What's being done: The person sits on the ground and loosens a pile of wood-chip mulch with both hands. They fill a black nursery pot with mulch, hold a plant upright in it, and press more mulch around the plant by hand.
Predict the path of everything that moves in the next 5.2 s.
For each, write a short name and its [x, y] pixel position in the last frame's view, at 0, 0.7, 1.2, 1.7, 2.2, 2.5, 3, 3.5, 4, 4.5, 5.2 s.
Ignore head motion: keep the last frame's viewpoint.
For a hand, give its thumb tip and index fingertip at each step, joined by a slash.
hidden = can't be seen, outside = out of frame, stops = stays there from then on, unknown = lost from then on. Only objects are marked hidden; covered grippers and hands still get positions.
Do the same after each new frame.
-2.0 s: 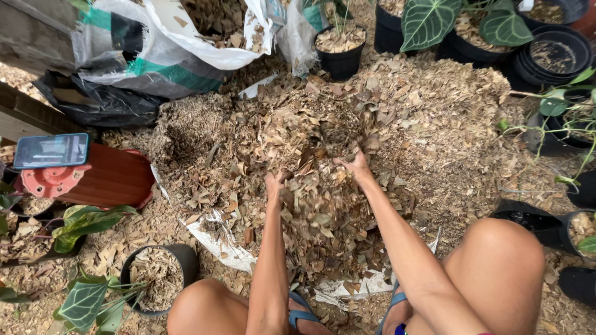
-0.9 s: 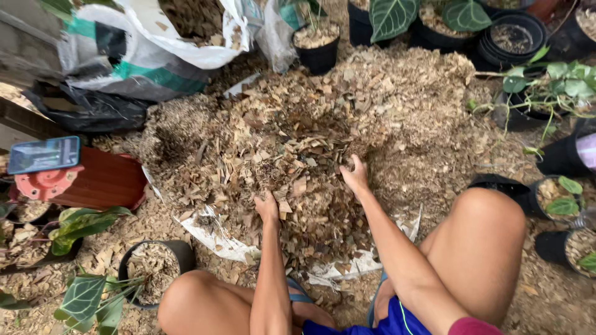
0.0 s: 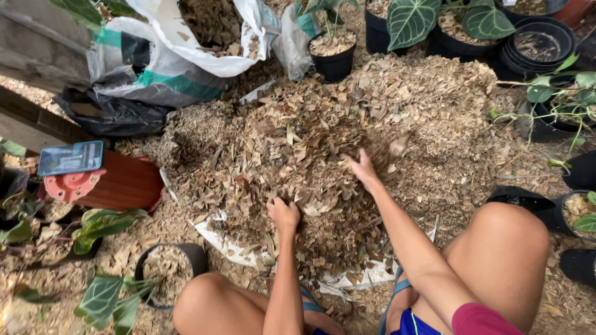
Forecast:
pile of wood-chip mulch: [312, 167] [308, 173] [310, 175] [305, 172] [308, 167] [308, 171] [314, 179] [313, 177] [314, 178] [311, 179] [312, 171]
left hand: [292, 202]/[278, 199] [282, 179]/[262, 169] [267, 196]/[258, 207] [281, 163]/[255, 157] [310, 181]/[282, 182] [287, 175]/[266, 168] [313, 210]/[287, 230] [272, 172]/[255, 159] [308, 217]/[297, 226] [310, 198]/[282, 203] [292, 195]/[260, 203]
right hand: [338, 151]/[359, 144] [302, 167]/[289, 154] [344, 159]/[368, 146] [306, 156]/[311, 144] [324, 176]/[335, 165] [344, 154]/[343, 148] [344, 205]/[358, 198] [356, 152]/[366, 130] [350, 209]/[354, 214] [333, 185]/[336, 190] [348, 180]/[366, 172]

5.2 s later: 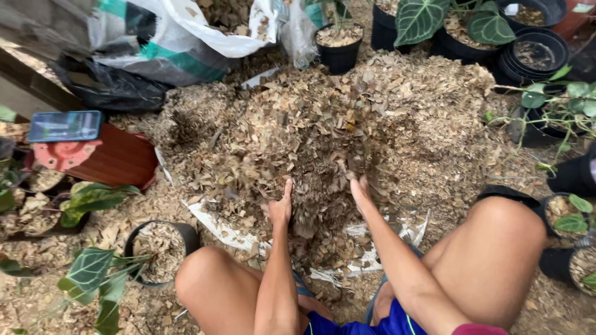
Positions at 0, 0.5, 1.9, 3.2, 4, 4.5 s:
left hand: [290, 180]/[257, 187] [314, 164]/[302, 174] [276, 148]/[247, 144] [295, 189]/[284, 198] [305, 191]/[301, 187] [288, 185]/[288, 178]
right hand: [347, 169]/[364, 164] [338, 160]/[350, 149] [333, 135]/[340, 112] [344, 184]/[343, 181] [357, 161]/[381, 155] [335, 145]/[347, 134]

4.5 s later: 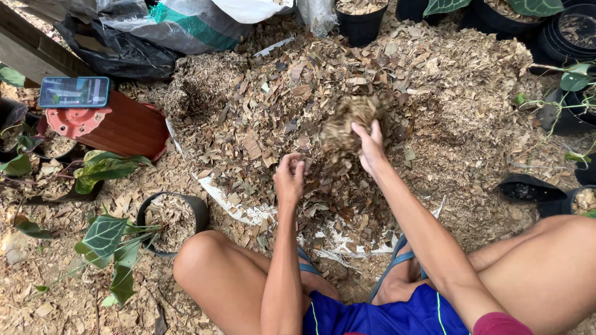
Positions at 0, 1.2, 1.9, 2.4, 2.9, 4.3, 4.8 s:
left hand: [300, 163]/[299, 156] [320, 147]/[311, 164] [273, 163]/[262, 164] [288, 147]/[261, 162] [315, 140]/[296, 160] [303, 141]/[294, 145] [262, 145]/[236, 158]
right hand: [351, 123]/[364, 112] [364, 147]/[345, 157] [325, 104]/[339, 80] [382, 118]/[393, 121] [361, 129]/[373, 132] [321, 127]/[340, 112] [375, 117]/[393, 112]

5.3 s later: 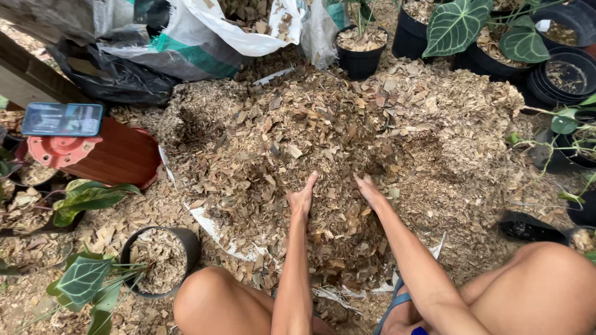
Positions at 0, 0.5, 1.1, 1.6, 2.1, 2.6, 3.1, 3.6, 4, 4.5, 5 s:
pile of wood-chip mulch: [321, 163] [331, 163] [327, 174] [327, 175] [327, 178] [315, 184] [315, 168] [322, 168] [314, 164] [314, 166] [323, 175]
left hand: [316, 173]/[285, 189] [308, 169]/[302, 173] [282, 168]/[278, 159] [326, 220]/[302, 235] [287, 169]/[271, 159] [267, 215]/[249, 223] [303, 191]/[286, 199] [258, 160]/[236, 167] [246, 149]/[232, 161] [289, 145]/[283, 161] [350, 159]/[340, 140]
right hand: [347, 167]/[362, 170] [361, 159]/[369, 143] [377, 134]/[360, 124] [371, 223]/[376, 224] [355, 164]/[370, 147] [341, 304]/[318, 306] [349, 201]/[324, 197] [366, 162]/[384, 139] [363, 176]/[388, 166] [375, 165]/[385, 155] [354, 171]/[374, 147]

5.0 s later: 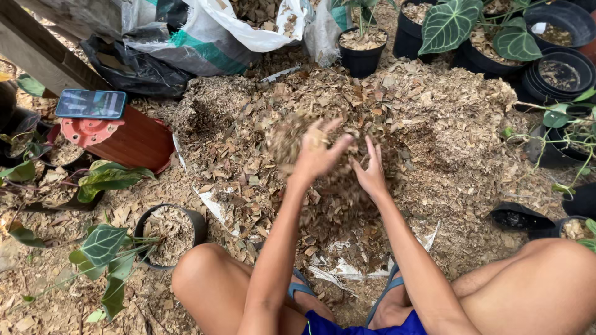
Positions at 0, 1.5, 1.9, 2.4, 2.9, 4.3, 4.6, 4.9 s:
pile of wood-chip mulch: [321, 158] [315, 154] [319, 164] [316, 153] [323, 152] [327, 150] [342, 158] [347, 171]
left hand: [345, 141]/[336, 125] [366, 144]/[350, 110] [243, 145]/[223, 158] [298, 142]/[264, 147] [340, 130]/[319, 122] [317, 137]/[290, 121] [345, 160]/[329, 130] [345, 167]/[324, 140]
right hand: [351, 156]/[370, 135] [361, 154]/[382, 142] [383, 168]/[401, 157] [343, 158]/[372, 156] [353, 170]/[362, 160] [354, 156]/[368, 159] [371, 149]/[367, 148] [377, 159]/[399, 156]

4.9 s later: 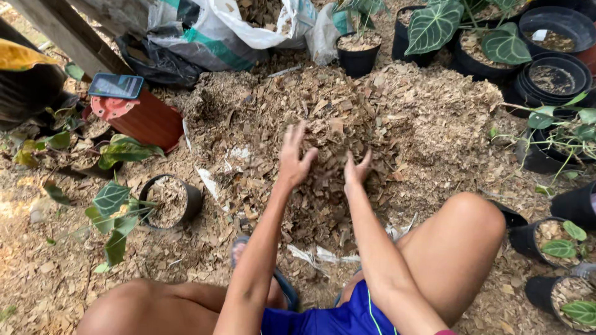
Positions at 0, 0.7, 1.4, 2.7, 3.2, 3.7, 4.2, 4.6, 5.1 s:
pile of wood-chip mulch: [321, 154] [309, 147] [310, 161] [313, 153] [314, 148] [313, 145] [312, 149] [313, 145] [306, 138]
left hand: [315, 147]/[300, 123] [300, 152]/[270, 145] [251, 174]/[235, 182] [292, 170]/[266, 175] [302, 163]/[295, 168] [266, 123]/[260, 132] [286, 156]/[260, 166] [301, 153]/[298, 175] [283, 123]/[264, 127]
right hand: [350, 145]/[375, 146] [320, 162]/[325, 160] [356, 186]/[379, 193] [342, 166]/[345, 169] [335, 158]/[343, 155] [362, 132]/[357, 136] [342, 159]/[367, 165] [325, 149]/[348, 162] [336, 130]/[347, 135]

